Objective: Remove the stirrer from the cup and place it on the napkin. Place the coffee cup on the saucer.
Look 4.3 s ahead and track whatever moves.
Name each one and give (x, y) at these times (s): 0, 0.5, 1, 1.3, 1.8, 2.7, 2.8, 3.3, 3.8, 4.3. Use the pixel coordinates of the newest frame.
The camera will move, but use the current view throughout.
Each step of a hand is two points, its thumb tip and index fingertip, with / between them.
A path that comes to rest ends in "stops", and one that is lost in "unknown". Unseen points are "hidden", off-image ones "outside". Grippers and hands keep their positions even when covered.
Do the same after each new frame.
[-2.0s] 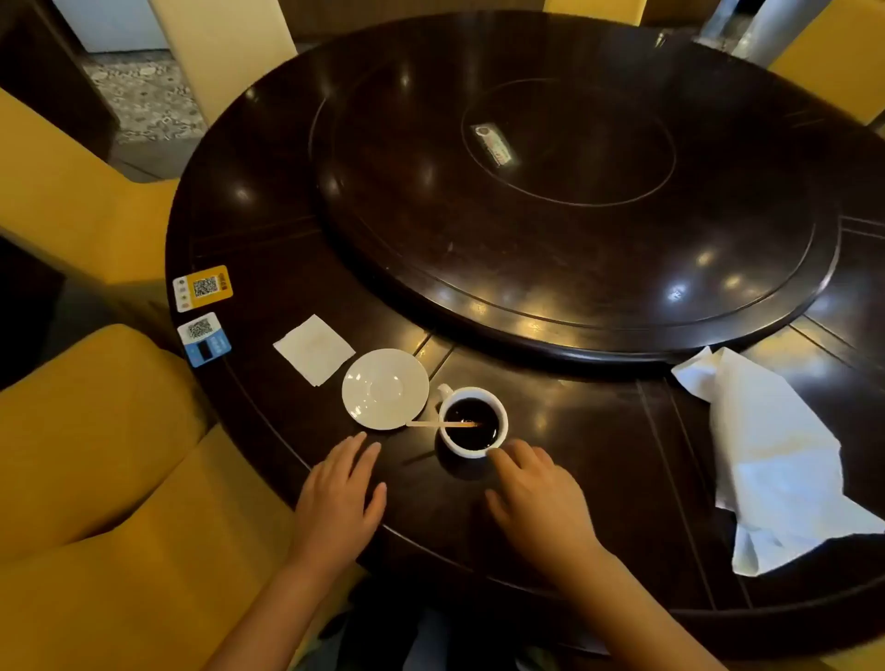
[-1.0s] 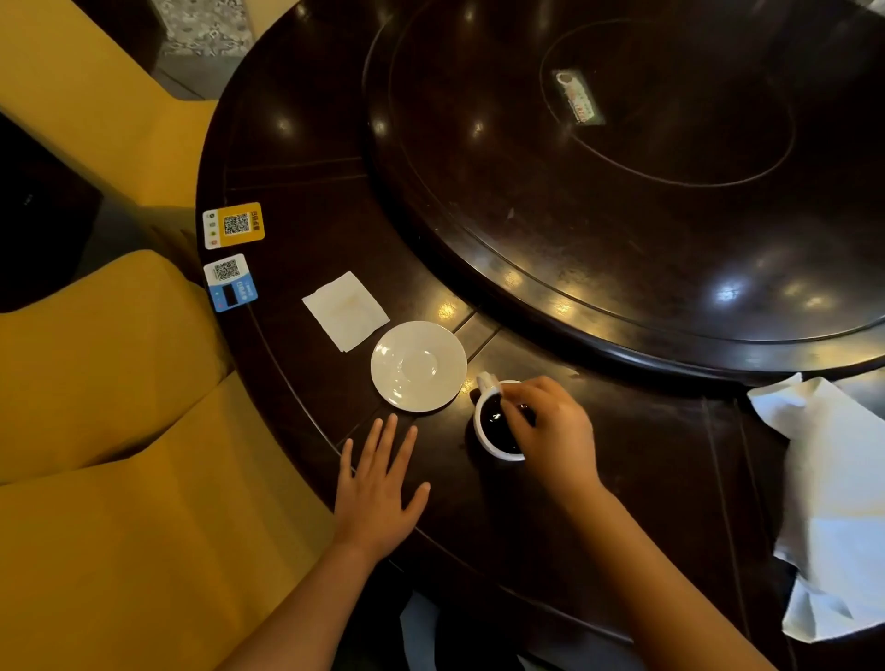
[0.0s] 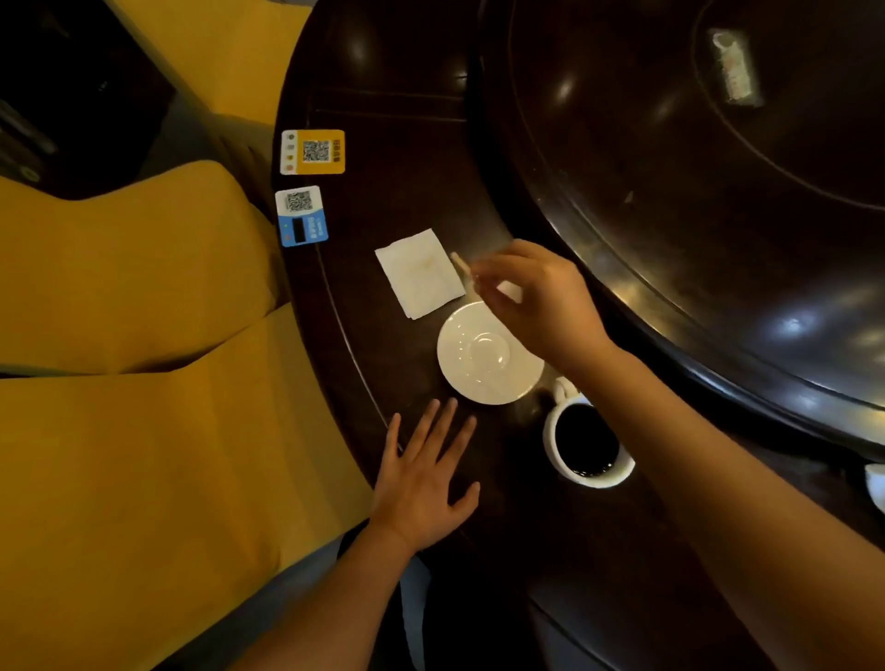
wooden coffee stirrer: (463, 270) (380, 289) (387, 287) stops
white coffee cup: (588, 441) (588, 441) (588, 441) (588, 441) (588, 441) (529, 359) (512, 344) (495, 339) (492, 342) (499, 344)
right hand: (480, 282)/(471, 264) (368, 306)/(362, 298) (376, 320)/(373, 306) (368, 321)/(375, 297) (529, 452)/(572, 364) (494, 399)/(516, 312) (485, 384)/(501, 298) (469, 371)/(478, 293) (468, 377)/(479, 293) (492, 375)/(517, 306)

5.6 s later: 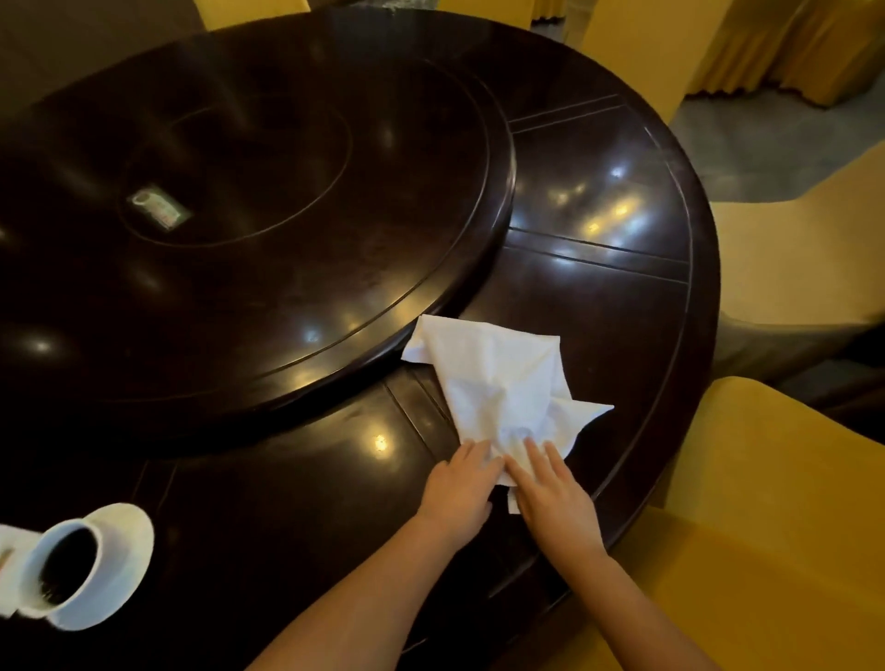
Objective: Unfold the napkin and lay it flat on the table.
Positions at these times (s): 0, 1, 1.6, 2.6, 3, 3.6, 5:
white cloth napkin: (501, 394) (252, 528) (126, 566) outside (193, 336) (288, 416) (338, 477)
left hand: (487, 493)/(501, 453) (197, 473)/(207, 465) outside outside (25, 446)/(59, 436) (225, 605)/(226, 581) (359, 583)/(347, 529)
right hand: (519, 501)/(508, 454) (271, 467)/(262, 482) (240, 478)/(237, 492) outside (346, 362)/(352, 356) (434, 487)/(425, 468) (380, 570)/(376, 515)

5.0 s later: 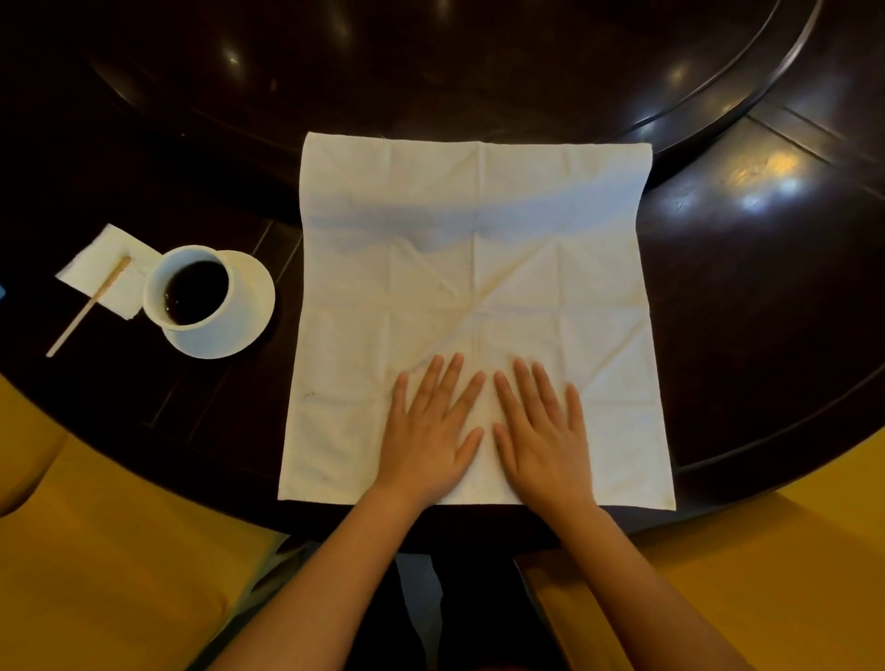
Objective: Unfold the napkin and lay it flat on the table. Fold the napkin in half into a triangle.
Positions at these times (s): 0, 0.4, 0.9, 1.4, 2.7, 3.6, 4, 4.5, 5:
white cloth napkin: (477, 315) (475, 322) (475, 322) (475, 322) (475, 322) (444, 313) (416, 279) (401, 264) (407, 285)
left hand: (472, 425)/(469, 371) (383, 375)/(348, 328) (441, 312)/(431, 261) (456, 242)/(442, 182) (533, 433)/(523, 374) (436, 332)/(442, 338) (321, 242)/(327, 240) (320, 241)/(275, 215) (443, 347)/(411, 296)
right hand: (501, 422)/(510, 369) (581, 380)/(617, 337) (518, 301)/(528, 255) (489, 239)/(502, 186) (665, 512)/(612, 469) (508, 289)/(499, 266) (410, 161)/(411, 161) (359, 126)/(360, 106) (450, 305)/(446, 254)

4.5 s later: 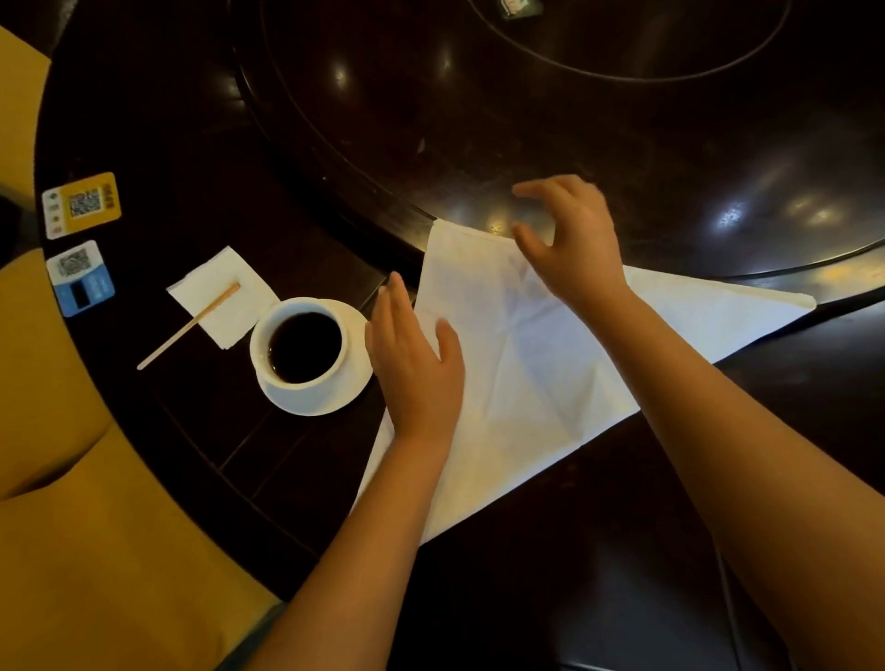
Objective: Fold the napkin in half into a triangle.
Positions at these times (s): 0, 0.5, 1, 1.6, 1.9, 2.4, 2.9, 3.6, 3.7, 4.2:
white cloth napkin: (523, 367) (516, 384) (599, 499) (615, 541) stops
left hand: (443, 323)/(402, 285) (536, 454)/(515, 392) (548, 560)/(555, 498) (594, 571)/(579, 495) (594, 573)/(578, 496) (493, 543)/(483, 476) (385, 560)/(344, 494) (567, 569)/(550, 493) (567, 569)/(550, 492) (647, 588)/(643, 507)
right hand: (518, 220)/(521, 196) (556, 415)/(562, 357) (587, 563)/(620, 503) (721, 593)/(746, 535) (847, 595)/outside (607, 549)/(621, 487) (608, 575)/(625, 506) (587, 409)/(594, 355) (596, 422)/(614, 364) outside/(846, 621)

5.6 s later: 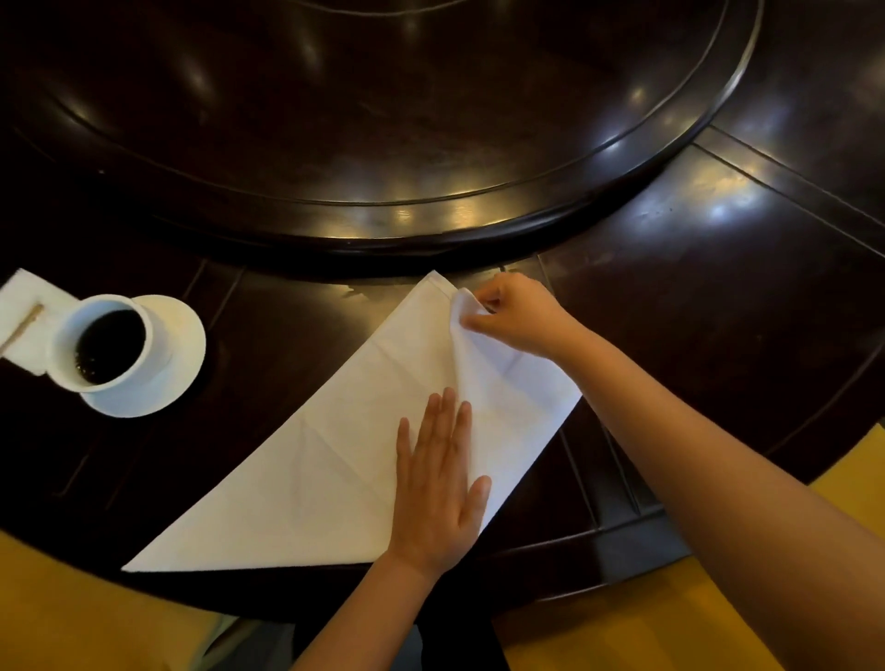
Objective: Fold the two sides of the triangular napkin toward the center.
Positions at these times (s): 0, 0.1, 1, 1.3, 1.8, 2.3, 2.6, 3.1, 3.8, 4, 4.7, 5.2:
white cloth napkin: (408, 443) (404, 440) (400, 442) (400, 442) (400, 442) (400, 442) (400, 442) (376, 444) (381, 428) (389, 424) (424, 416) (424, 416)
left hand: (489, 458)/(464, 394) (490, 454)/(467, 394) (480, 513)/(454, 438) (471, 535)/(449, 457) (468, 537)/(450, 462) (318, 517)/(286, 469) (199, 552)/(185, 521) (139, 571)/(132, 580) (226, 458)/(253, 460) (279, 429)/(307, 421) (388, 400)/(377, 345) (408, 472)/(431, 405)
right hand: (457, 312)/(472, 332) (447, 294)/(462, 317) (437, 341)/(434, 290) (438, 361)/(441, 301) (490, 424)/(485, 361) (378, 473)/(371, 409) (361, 492)/(356, 425) (336, 504)/(334, 434) (246, 478)/(259, 459) (310, 420)/(317, 416) (394, 331)/(381, 289) (402, 340)/(386, 297)

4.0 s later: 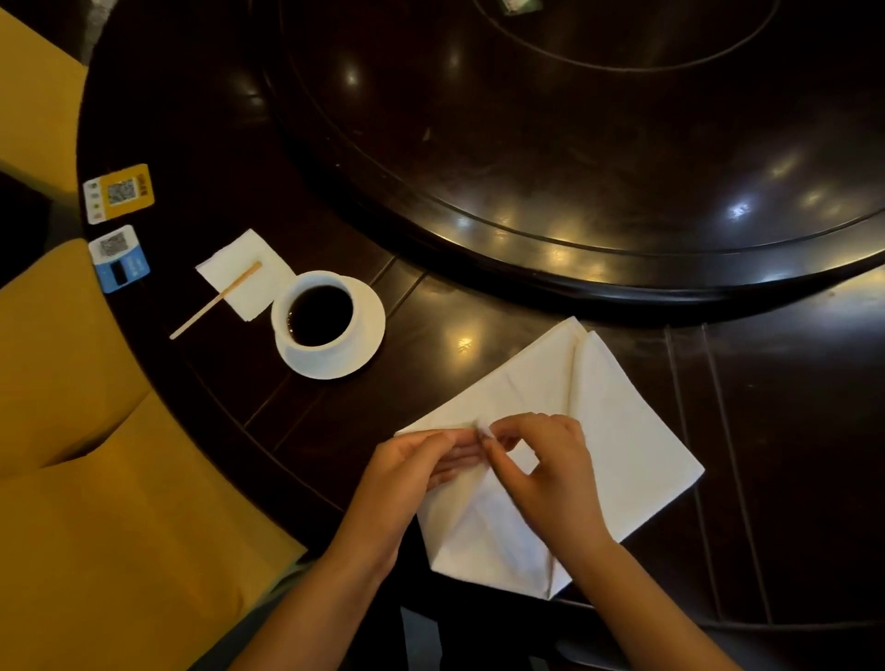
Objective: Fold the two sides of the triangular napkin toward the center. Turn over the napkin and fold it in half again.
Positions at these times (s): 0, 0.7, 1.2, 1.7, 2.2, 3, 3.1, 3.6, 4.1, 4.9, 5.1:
white cloth napkin: (556, 457) (560, 452) (560, 452) (560, 452) (560, 452) (550, 478) (551, 479) (557, 459) (633, 390) (566, 454) (566, 454)
left hand: (461, 432)/(491, 434) (533, 428)/(530, 372) (538, 503)/(571, 444) (525, 666)/(579, 616) (505, 434)/(473, 374) (503, 398)/(493, 374) (502, 396)/(492, 381) (496, 375)/(497, 376) (505, 380)/(524, 360) (532, 416)/(519, 357) (531, 414)/(514, 356)
right hand: (487, 431)/(492, 430) (555, 365)/(548, 322) (555, 375)/(546, 330) (554, 375)/(546, 329) (553, 376)/(547, 329) (619, 416)/(630, 406) (618, 415)/(625, 413) (625, 407)/(631, 402) (761, 452)/(760, 430) (621, 431)/(666, 395) (648, 415)/(704, 387)

